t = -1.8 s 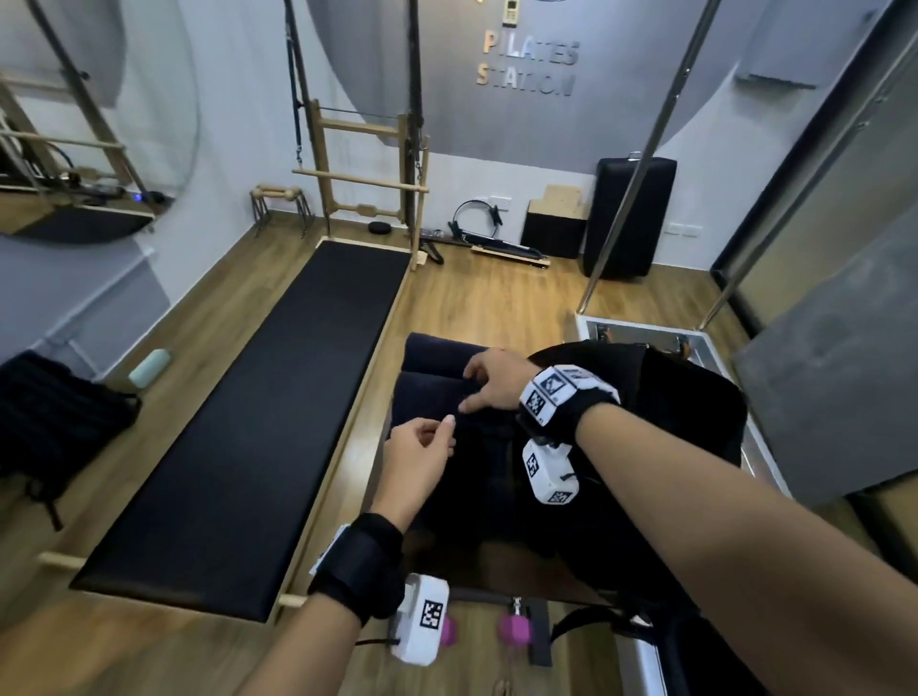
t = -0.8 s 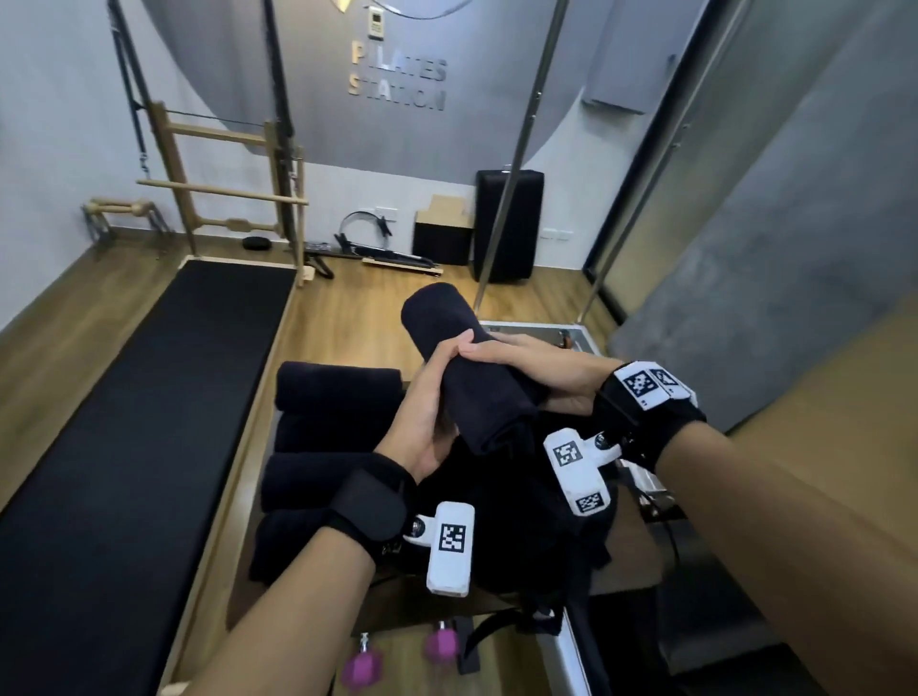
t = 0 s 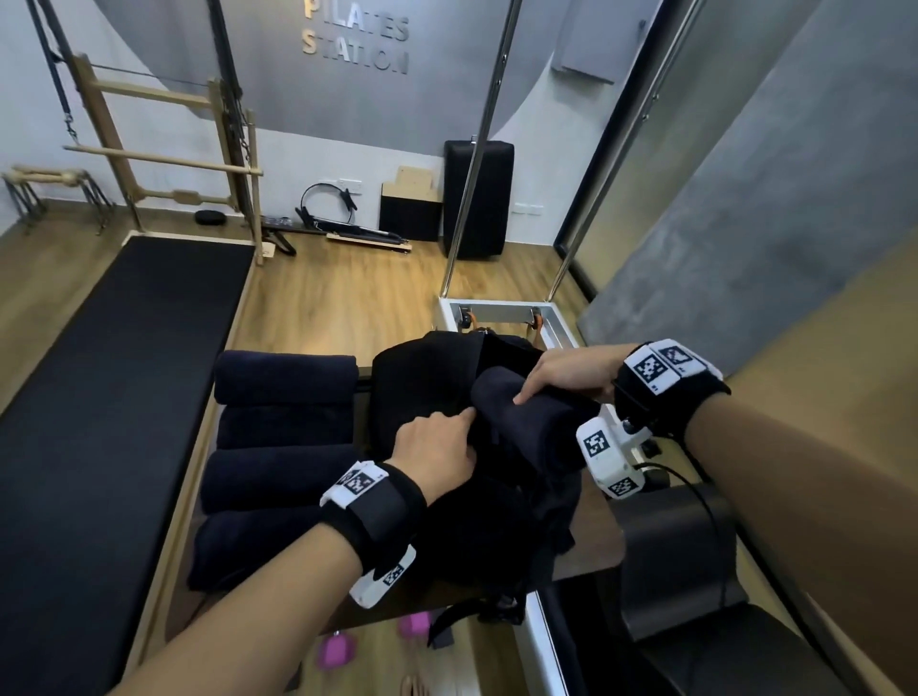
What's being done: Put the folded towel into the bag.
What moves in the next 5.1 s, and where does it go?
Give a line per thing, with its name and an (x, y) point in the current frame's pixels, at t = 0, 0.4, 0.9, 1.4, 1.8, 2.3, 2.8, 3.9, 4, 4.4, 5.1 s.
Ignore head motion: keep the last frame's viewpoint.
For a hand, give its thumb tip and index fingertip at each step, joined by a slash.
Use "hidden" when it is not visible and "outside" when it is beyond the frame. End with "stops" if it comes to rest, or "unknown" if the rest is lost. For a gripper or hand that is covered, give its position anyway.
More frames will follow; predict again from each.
rolled navy towel: (285, 379) (285, 379) (285, 379) (285, 379) (279, 374) (267, 335) (511, 338) (497, 348) (493, 347) (494, 350) hidden
black zippered bag: (473, 466) (477, 463) (477, 460) (473, 461) (473, 461) (473, 461) (473, 461) (485, 451) stops
left hand: (474, 447)/(474, 408) (456, 422)/(463, 387) (454, 421)/(467, 392) (385, 393)/(382, 388) (279, 410)/(284, 411) (274, 314)/(298, 329) (489, 305)/(488, 336) (476, 389)/(470, 338) (476, 389)/(468, 328) (482, 381)/(468, 311) (476, 392)/(483, 319)
right hand: (511, 402)/(528, 413) (471, 376)/(480, 373) (455, 376)/(467, 325) (385, 324)/(389, 316) (316, 403)/(318, 370) (275, 356)/(318, 353) (507, 310)/(492, 306) (503, 364)/(514, 339) (497, 368)/(512, 338) (508, 388)/(516, 347) (494, 367)/(491, 321)

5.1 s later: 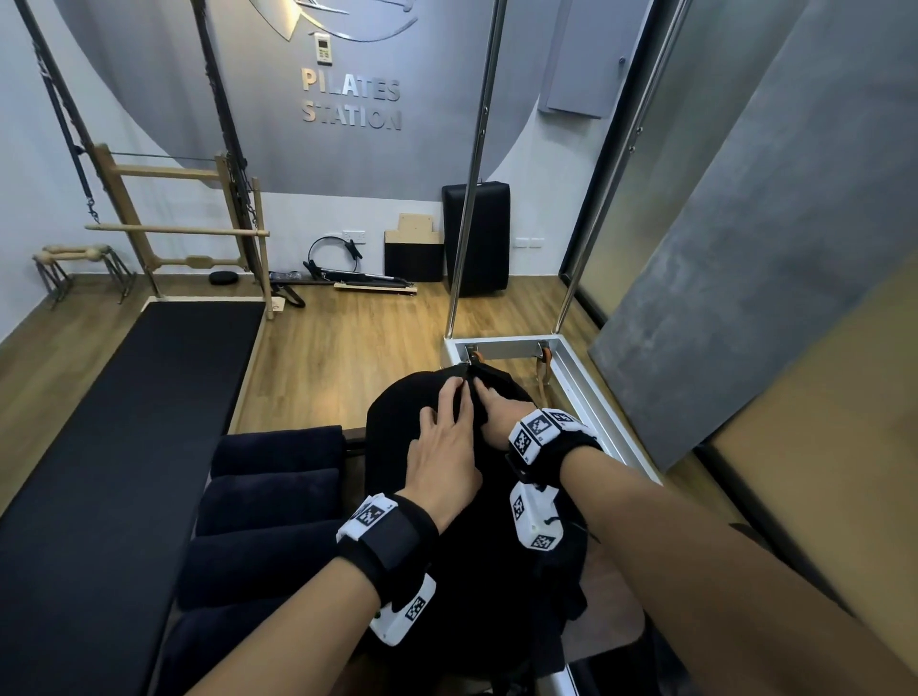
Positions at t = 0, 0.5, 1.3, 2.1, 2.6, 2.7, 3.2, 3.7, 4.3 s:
rolled navy towel: (222, 637) (222, 637) (222, 637) (222, 637) (252, 665) (253, 660) (216, 647) (453, 434) (537, 430)
black zippered bag: (476, 517) (475, 528) (484, 536) (446, 558) (446, 558) (446, 558) (446, 558) (446, 558) (475, 545)
left hand: (462, 458)/(464, 380) (457, 466)/(457, 386) (503, 530)/(502, 536) (272, 531)/(284, 554) (220, 619)/outside (218, 616)/(255, 689) (195, 576)/(211, 577) (471, 368)/(469, 367) (497, 484)/(489, 448)
right hand: (484, 424)/(479, 375) (484, 428)/(511, 401) (578, 462)/(554, 480) (306, 524)/(303, 522) (287, 684)/(290, 610) (285, 662)/(291, 602) (266, 608)/(299, 616) (477, 469)/(459, 408) (528, 455)/(547, 412)

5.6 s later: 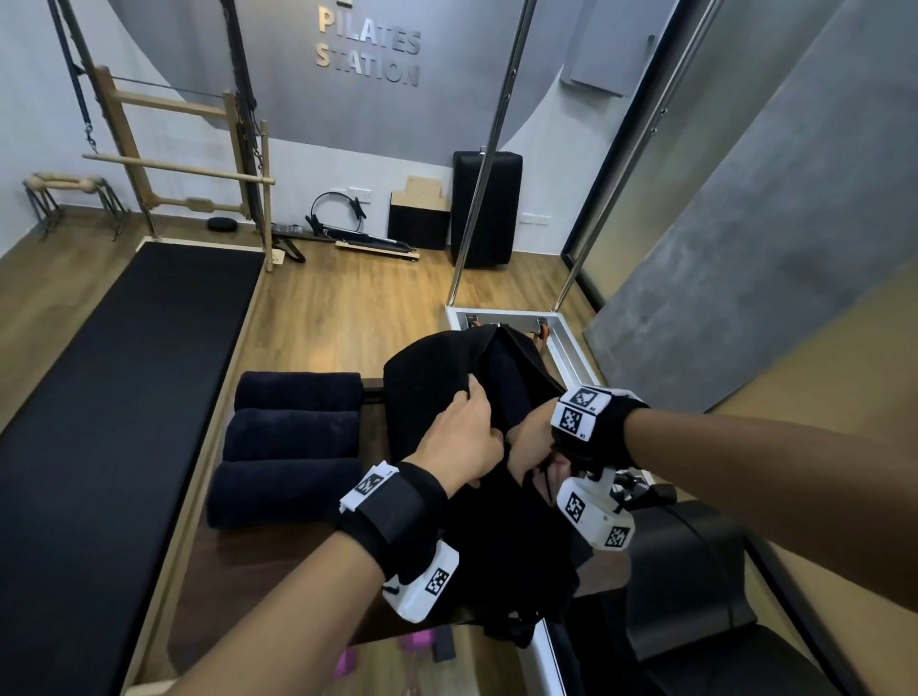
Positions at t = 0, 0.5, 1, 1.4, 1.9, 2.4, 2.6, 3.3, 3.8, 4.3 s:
rolled navy towel: (284, 492) (284, 492) (284, 492) (284, 492) (267, 493) (257, 497) (333, 406) (525, 395) (525, 441) (521, 440)
black zippered bag: (480, 474) (472, 470) (472, 477) (450, 484) (450, 484) (450, 484) (450, 484) (482, 471) stops
left hand: (492, 432)/(473, 370) (502, 511)/(489, 404) (511, 523)/(491, 415) (467, 460)/(450, 428) (272, 502)/(273, 523) (269, 444)/(292, 447) (333, 359)/(371, 365) (499, 468)/(487, 420) (499, 467)/(473, 397) (491, 462)/(510, 395)
right hand: (524, 490)/(539, 490) (510, 482)/(515, 479) (510, 489)/(507, 473) (464, 405)/(478, 410) (302, 519)/(314, 482) (277, 476)/(318, 474) (358, 383)/(361, 383) (516, 400)/(536, 380) (521, 475)/(538, 456) (505, 439)/(538, 436)

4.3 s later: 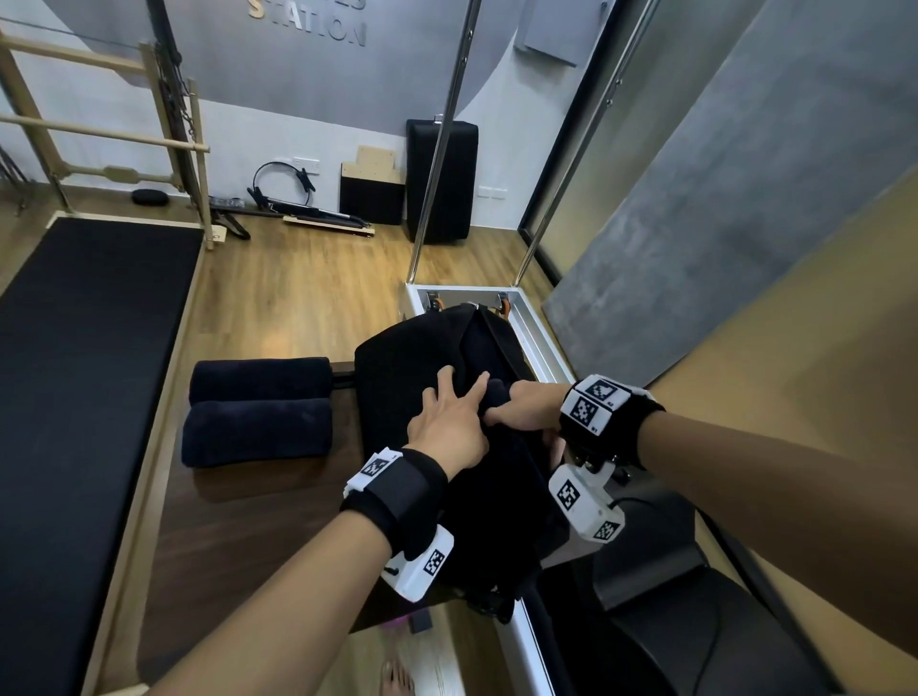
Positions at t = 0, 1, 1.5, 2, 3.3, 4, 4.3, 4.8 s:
rolled navy towel: (257, 431) (257, 431) (257, 431) (257, 431) (241, 450) (439, 366) (530, 371) (515, 449)
black zippered bag: (462, 452) (468, 461) (464, 456) (470, 457) (469, 464) (469, 464) (483, 469) (469, 460)
left hand: (471, 440)/(486, 372) (462, 442)/(484, 386) (474, 483)/(479, 395) (466, 468)/(455, 383) (258, 449)/(265, 469) (430, 330)/(441, 346) (510, 453)/(494, 462) (495, 486)/(507, 474)
right hand: (484, 416)/(515, 411) (509, 457)/(522, 453) (491, 486)/(523, 465) (526, 486)/(528, 460) (263, 474)/(289, 466) (441, 364)/(423, 350) (517, 371)/(525, 338) (507, 457)/(516, 417)

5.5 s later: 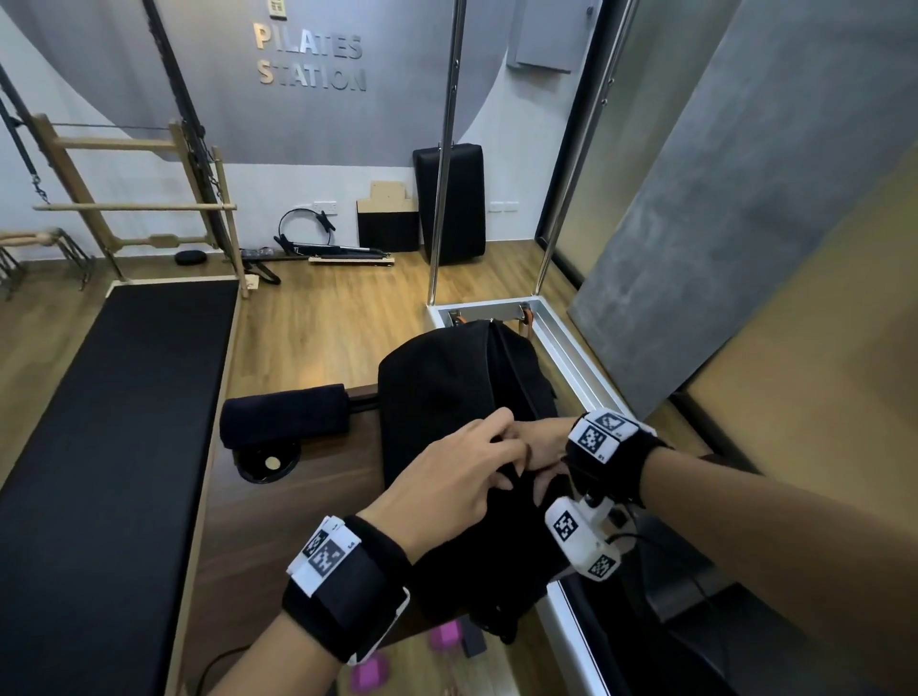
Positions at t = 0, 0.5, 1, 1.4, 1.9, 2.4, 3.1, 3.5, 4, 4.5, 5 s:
rolled navy towel: (285, 416) (285, 416) (272, 415) (288, 437) (360, 331) (576, 360) (491, 346) hidden hidden hidden hidden
black zippered bag: (473, 466) (480, 468) (480, 468) (480, 468) (480, 468) (488, 479) (484, 472) (477, 466) (477, 470) stops
left hand: (490, 471)/(510, 472) (421, 424)/(428, 402) (270, 456)/(279, 467) (285, 442)/(286, 459) (343, 313)/(378, 320) (523, 392)/(509, 388) (471, 414)/(478, 359) (467, 410)/(463, 346) (486, 417)/(481, 357) (507, 436)/(487, 378) (503, 368)/(500, 366)
right hand: (504, 476)/(500, 466) (425, 359)/(441, 357) (293, 431)/(301, 402) (295, 455)/(324, 450) (331, 323)/(351, 328) (557, 329)/(547, 312) (479, 355)/(469, 345) (460, 363)/(456, 364) (480, 375)/(483, 355) (540, 403)/(545, 397) (528, 372)/(525, 375)

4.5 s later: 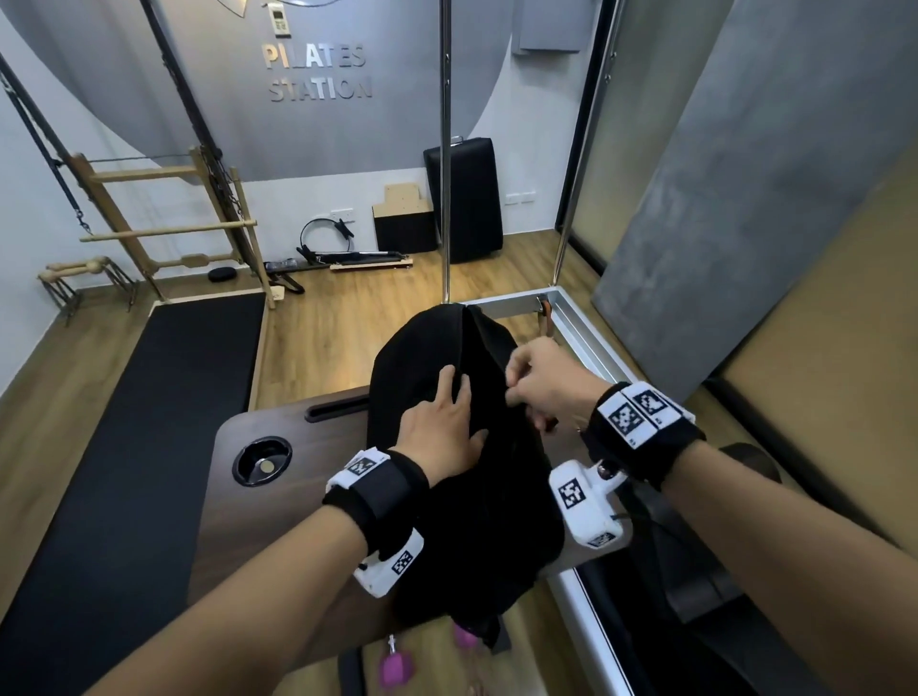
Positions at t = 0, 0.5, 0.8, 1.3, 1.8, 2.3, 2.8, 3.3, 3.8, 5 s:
black zippered bag: (463, 466) (468, 468) (467, 452) (465, 443) (468, 446) (468, 457) (470, 471) (466, 459) (461, 466) (453, 467)
left hand: (483, 433)/(463, 375) (471, 364)/(472, 362) (449, 288)/(446, 300) (470, 306)/(450, 323) (471, 299)/(454, 320) (463, 300)/(453, 317) (485, 353)/(460, 380) (472, 362)/(446, 373) (473, 425)/(462, 409) (327, 528)/(327, 519)
right hand: (513, 398)/(515, 391) (498, 366)/(496, 370) (492, 299)/(496, 306) (479, 303)/(483, 314) (479, 291)/(482, 293) (483, 341)/(480, 339) (490, 367)/(491, 364) (494, 453)/(494, 451) (500, 542)/(507, 536) (501, 524)/(502, 567)

